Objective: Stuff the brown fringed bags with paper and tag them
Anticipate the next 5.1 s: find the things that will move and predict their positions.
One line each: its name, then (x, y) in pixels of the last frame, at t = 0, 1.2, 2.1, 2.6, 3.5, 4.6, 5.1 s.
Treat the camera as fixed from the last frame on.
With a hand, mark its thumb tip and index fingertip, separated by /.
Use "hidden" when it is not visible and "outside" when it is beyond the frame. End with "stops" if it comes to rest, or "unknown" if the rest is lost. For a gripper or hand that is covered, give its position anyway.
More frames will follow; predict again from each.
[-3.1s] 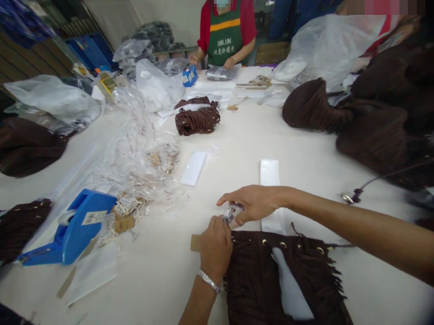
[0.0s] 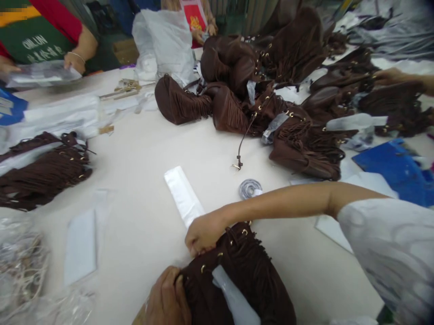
brown fringed bag: (237, 282) (277, 321) (234, 295) (246, 300) (237, 286) (237, 305) outside
large wrapped strap coil: (250, 190) (266, 188) (265, 181) (250, 190) hidden hidden hidden
left hand: (178, 279)/(175, 269) (286, 251)/(280, 235) (264, 224)/(263, 225) (232, 253)/(230, 248) (229, 263)/(233, 257) (217, 253)/(220, 250) (226, 315)/(212, 292)
right hand: (195, 247)/(201, 249) (272, 187)/(268, 182) (270, 171)/(263, 170) (254, 188)/(246, 176) unknown

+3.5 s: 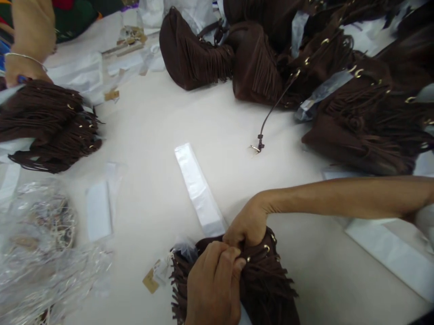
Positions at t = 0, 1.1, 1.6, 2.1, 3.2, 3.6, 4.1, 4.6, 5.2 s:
brown fringed bag: (241, 284) (237, 303) outside outside outside outside outside outside outside
white rectangular padding sheet: (392, 255) (392, 255) (392, 255) (392, 255) (392, 255) (392, 255) (390, 249) outside outside
left hand: (234, 262)/(240, 257) (222, 246)/(225, 244) (225, 309)/(212, 288) (227, 306)/(224, 299) outside outside outside outside outside

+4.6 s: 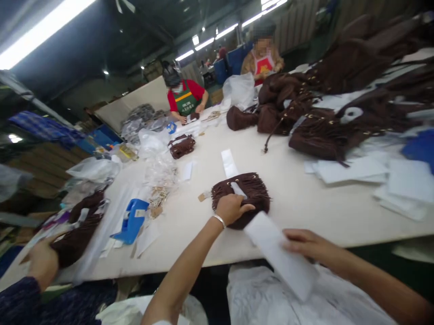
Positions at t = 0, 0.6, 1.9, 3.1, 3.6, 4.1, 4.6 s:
brown fringed bag: (241, 199) (239, 197) (239, 195) (240, 195) (240, 195) (238, 192) (235, 187)
white rectangular padding sheet: (280, 255) (248, 222) (256, 217) (251, 220) (253, 221) (239, 209) (239, 209)
left hand: (255, 207)/(242, 205) (221, 215)/(228, 206) (237, 216)/(244, 208) (244, 224)/(248, 210) (254, 235)/(252, 217) (260, 238)/(262, 227) (259, 238)/(262, 230)
right hand: (276, 259)/(274, 261) (251, 224)/(254, 226) (250, 220)/(254, 224) (258, 218)/(250, 212) (256, 216)/(250, 212) (255, 203)/(249, 201) (252, 198)/(244, 195)

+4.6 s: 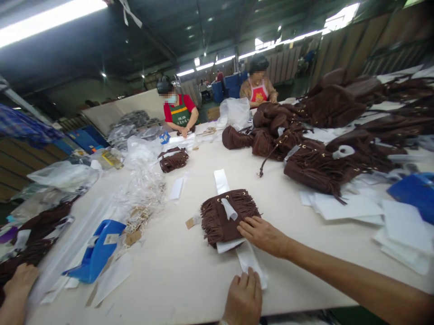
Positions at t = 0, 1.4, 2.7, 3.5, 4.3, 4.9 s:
left hand: (255, 288)/(258, 276) (240, 236)/(229, 220) (241, 238)/(229, 227) (210, 232)/(208, 232) (206, 242)/(206, 236) (211, 248)/(213, 245)
right hand: (248, 234)/(238, 229) (195, 207)/(200, 201) (226, 212)/(223, 197) (210, 223)/(205, 212) (211, 222)/(210, 222) (213, 218)/(211, 217)

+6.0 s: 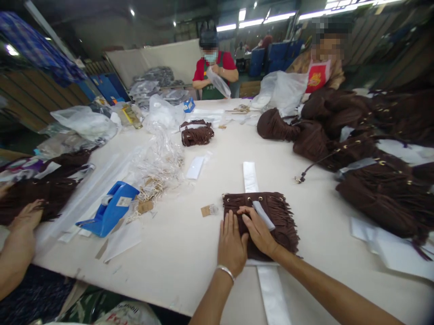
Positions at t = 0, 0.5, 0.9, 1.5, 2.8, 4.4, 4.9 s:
brown fringed bag: (259, 226) (267, 225) (269, 221) (268, 222) (280, 226) (276, 229) (263, 228)
left hand: (243, 230)/(237, 209) (236, 212)/(232, 196) (267, 225)/(267, 210) (256, 220)/(256, 216) (289, 240)/(305, 229) (282, 246)/(291, 227) (284, 246)/(287, 225)

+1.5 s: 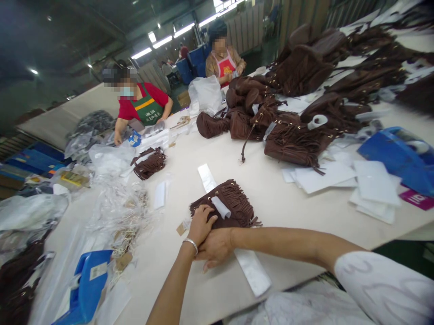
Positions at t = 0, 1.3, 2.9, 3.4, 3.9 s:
left hand: (215, 216)/(215, 213) (234, 220)/(240, 205) (240, 225)/(238, 206) (240, 225)/(236, 206) (240, 225)/(234, 207)
right hand: (208, 272)/(196, 264) (237, 237)/(235, 219) (249, 208)/(243, 199) (227, 196)/(225, 186) (255, 283)/(249, 259)

